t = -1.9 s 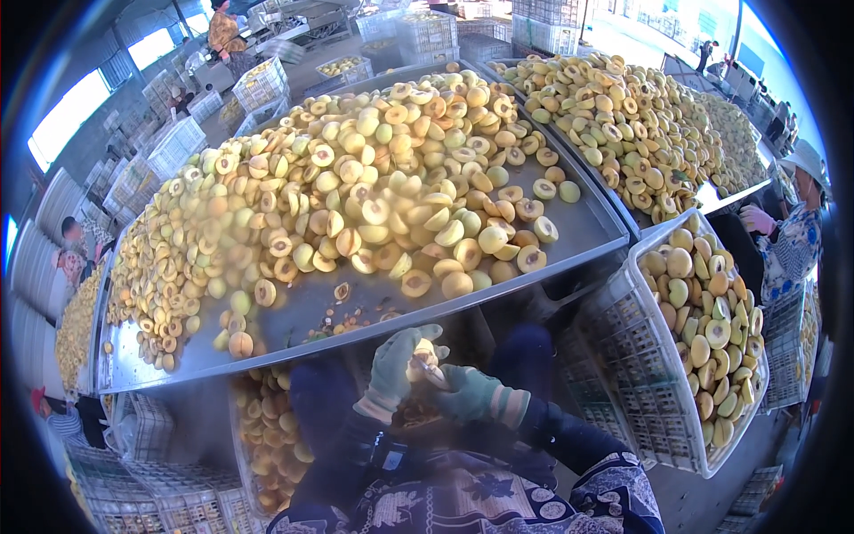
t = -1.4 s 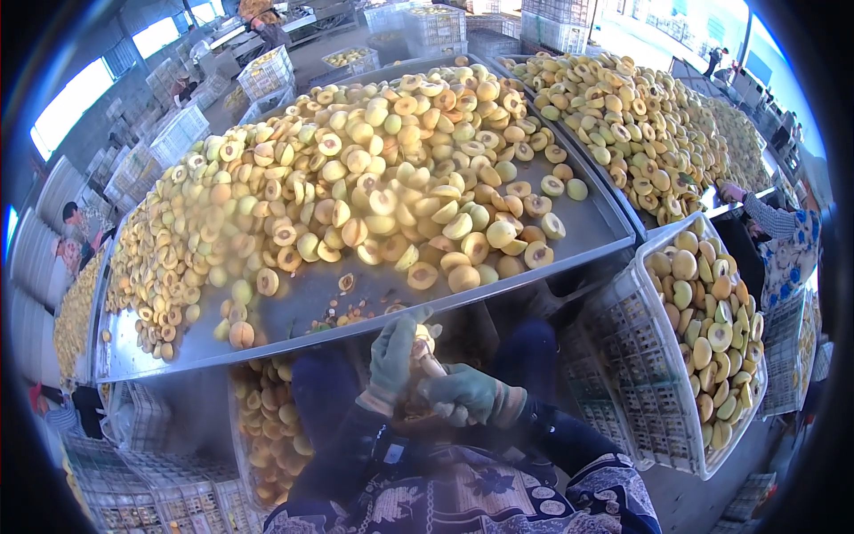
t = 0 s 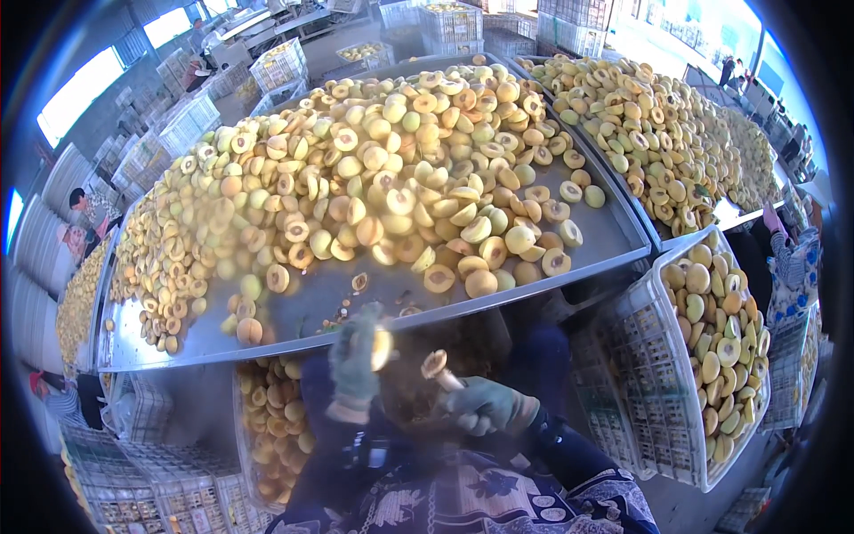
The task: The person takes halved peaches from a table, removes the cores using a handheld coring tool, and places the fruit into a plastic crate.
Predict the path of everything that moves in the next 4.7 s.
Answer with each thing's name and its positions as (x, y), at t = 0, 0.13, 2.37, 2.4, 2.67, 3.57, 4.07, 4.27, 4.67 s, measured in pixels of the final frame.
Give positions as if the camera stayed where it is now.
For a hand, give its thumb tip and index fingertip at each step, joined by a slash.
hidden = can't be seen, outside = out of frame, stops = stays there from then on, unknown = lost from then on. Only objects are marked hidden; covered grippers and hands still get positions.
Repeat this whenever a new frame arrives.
metal coring tool: (446, 378) (447, 380) (482, 345) (477, 348) (474, 349) (471, 331) (460, 351) (454, 352) (447, 362)
yellow peach half: (424, 259) (424, 259) (446, 328) (446, 329) (451, 339) (442, 342) stops
left hand: (367, 330)/(367, 317) (306, 331)/(303, 324) (436, 325)/(448, 294) (425, 317)/(450, 292) (428, 323)/(454, 297) (447, 343)/(440, 317) (404, 318)/(431, 300) (409, 322)/(432, 303) (411, 322)/(428, 306)
right hand: (446, 398)/(437, 406) (440, 397)/(447, 385) (467, 358)/(466, 344) (463, 361)/(461, 348) (457, 360)/(451, 351) (448, 344)/(439, 338) (443, 371)/(441, 360) (440, 371)/(446, 359) (432, 383)/(433, 367)

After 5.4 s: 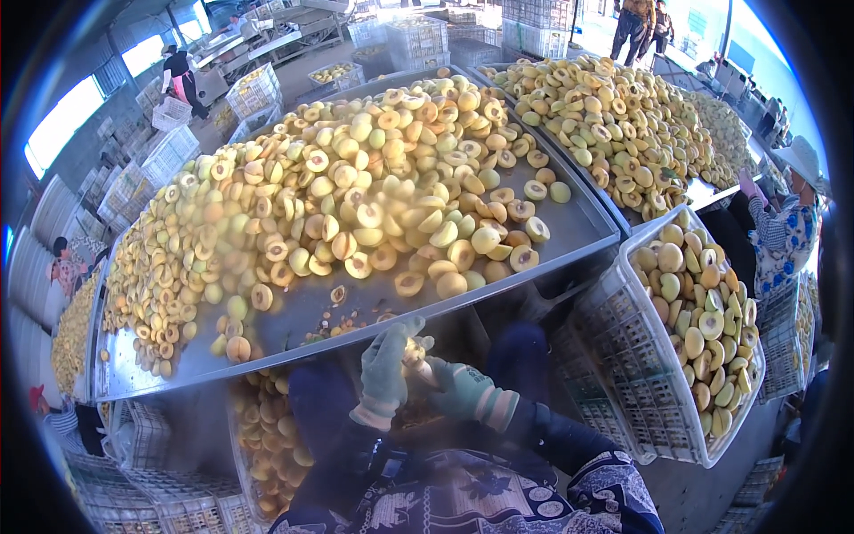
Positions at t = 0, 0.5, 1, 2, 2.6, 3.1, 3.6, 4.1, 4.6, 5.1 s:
metal coring tool: (422, 368) (423, 377) (405, 377) (434, 348) (434, 326) (419, 349) (406, 357) (409, 366) (413, 369) (406, 376)
yellow peach half: (408, 283) (408, 283) (408, 283) hidden (402, 322) (401, 337) (393, 342) (396, 347) stops
left hand: (400, 328)/(415, 321) (401, 329)/(419, 324) (382, 325)/(384, 317) (415, 283)/(403, 281) (395, 321)/(403, 292) (378, 321)/(399, 301) (370, 325)/(385, 306) (376, 325)/(392, 313) (393, 324)/(400, 310) (383, 325)/(380, 311)
right hand: (414, 385)/(408, 377) (416, 398)/(413, 404) (415, 381)/(408, 399) (421, 361)/(418, 360) (417, 335)/(413, 332) (407, 375)/(413, 355) (393, 371)/(386, 367) (393, 367)/(391, 367) (401, 381)/(387, 383) (404, 395)/(400, 411)

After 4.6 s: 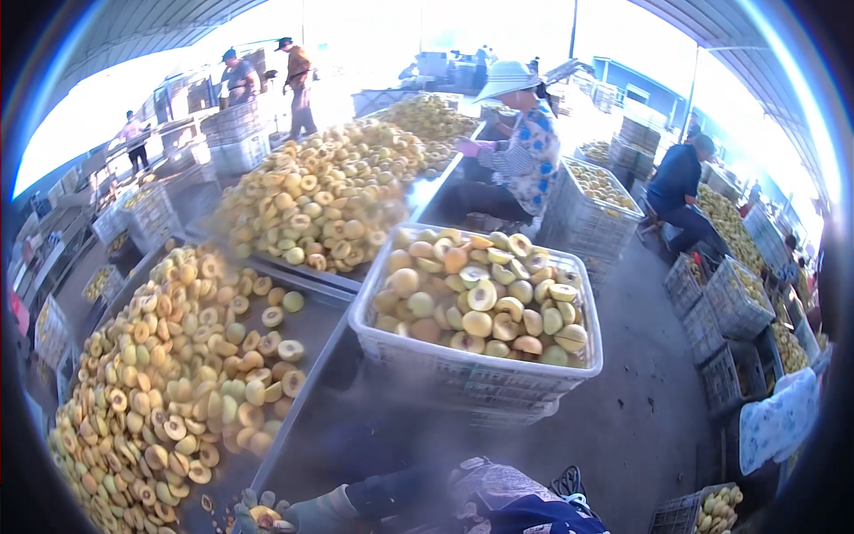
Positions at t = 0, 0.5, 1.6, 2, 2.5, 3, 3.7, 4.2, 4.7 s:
metal coring tool: (282, 525) (281, 533) (300, 488) (288, 462) (264, 499) (268, 508) (278, 521) (272, 528) (285, 522)
yellow peach half: hidden hidden hidden (250, 470) (238, 507) (248, 506) (262, 508) (267, 512) (271, 513)
left hand: (241, 504)/(242, 489) (238, 509)/(229, 500) (254, 452)/(244, 439) (259, 478)/(244, 462) (215, 506)/(220, 485) (224, 508)/(228, 488) (234, 498)/(244, 488) (244, 502)/(241, 495) (249, 506)/(255, 496)
right hand: outside outside (297, 498)/(302, 497) (283, 481)/(283, 482) (261, 513)/(255, 503) (272, 526)/(263, 518) outside (289, 533)/outside outside

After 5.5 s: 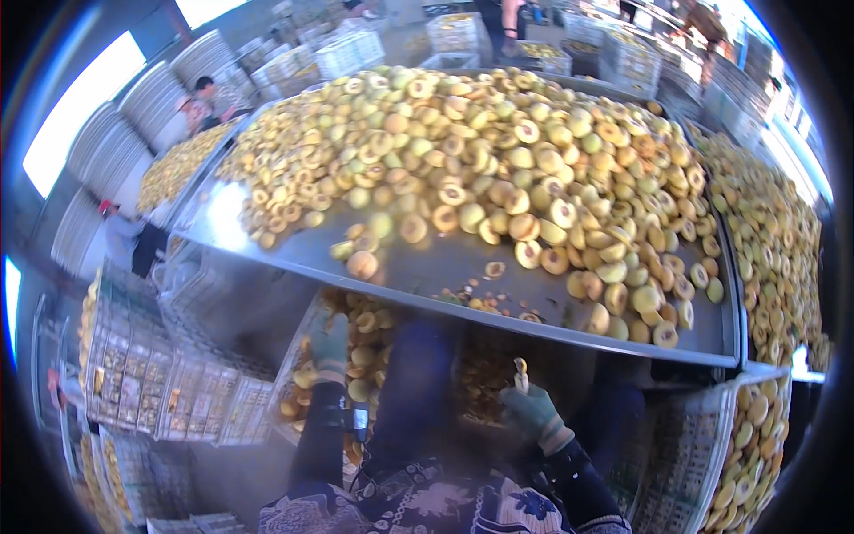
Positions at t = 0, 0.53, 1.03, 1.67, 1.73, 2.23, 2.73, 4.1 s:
metal coring tool: (520, 376) (527, 384) (509, 385) (531, 393) (532, 394) (531, 396) stops
left hand: (339, 315)/(331, 310) (396, 324)/(381, 303) (414, 329)/(415, 315) (391, 301)/(383, 291) (388, 303)/(379, 290) (398, 317)/(390, 302) (396, 307)/(390, 299) (365, 298)/(355, 290)
right hand: (504, 392)/(505, 402) (515, 399)/(518, 403) (498, 420)/(492, 402) (513, 434)/(512, 410) (515, 434)/(512, 409) (512, 419)/(514, 411) (509, 414)/(511, 406) (512, 418)/(511, 418)

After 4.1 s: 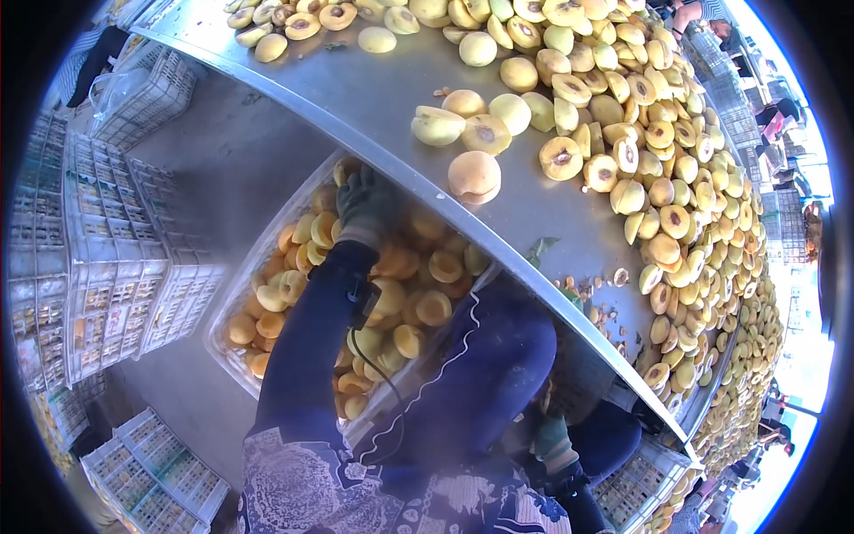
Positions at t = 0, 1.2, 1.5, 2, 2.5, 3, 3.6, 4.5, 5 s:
metal coring tool: (547, 398) (548, 403) (552, 403) (548, 401) (509, 386) (520, 382) (543, 412) stops
left hand: (398, 189)/(382, 167) (398, 205)/(390, 177) (378, 205)/(370, 168) (399, 274)/(393, 233) (426, 311)/(443, 288) (433, 280)/(443, 259) (428, 301)/(432, 278) (379, 270)/(377, 229) (312, 242)/(293, 216)
right hand: (525, 409)/(520, 406) (522, 421)/(527, 405) (521, 425)/(531, 403) (517, 416)/(523, 408) (497, 400)/(500, 391) (500, 398)/(507, 382) (522, 416)/(524, 412) (536, 400)/(522, 411) (531, 403)/(520, 413)

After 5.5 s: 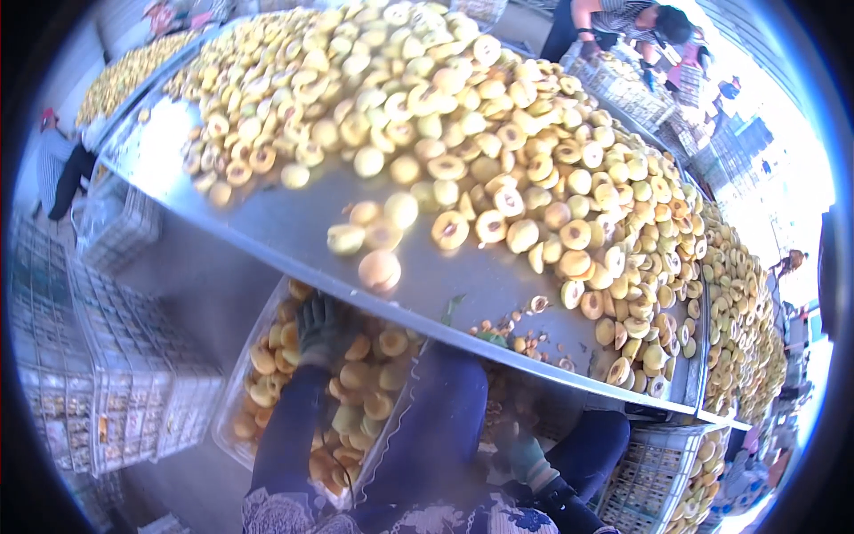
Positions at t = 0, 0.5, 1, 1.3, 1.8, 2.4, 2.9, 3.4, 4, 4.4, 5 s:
metal coring tool: (514, 430) (502, 423) (511, 423) (556, 433) (613, 413) (574, 428) (586, 441) (595, 457) (587, 454) (563, 410) (583, 397)
yellow peach half: (450, 230) (450, 230) (449, 229) (480, 259) (604, 425) (609, 445) (602, 440) (596, 438) hidden hidden hidden
left hand: (353, 321)/(332, 297) (447, 247)/(436, 215) (450, 238)/(437, 219) (471, 261)/(470, 244) (601, 409)/(613, 386) (614, 417)/(620, 394) (609, 415)/(610, 396) (606, 412)/(610, 406) (559, 386)/(563, 367) (496, 308)/(484, 295) (545, 296)/(535, 299)
right hand: (493, 455)/(497, 441) (489, 436)/(493, 423) (516, 417)/(516, 418) (566, 432)/(553, 430) (602, 411)/(592, 402) (561, 442)/(559, 428) (560, 469)/(567, 453) (587, 472)/(570, 474) (581, 467)/(573, 482) (548, 421)/(541, 425) (567, 404)/(565, 401)

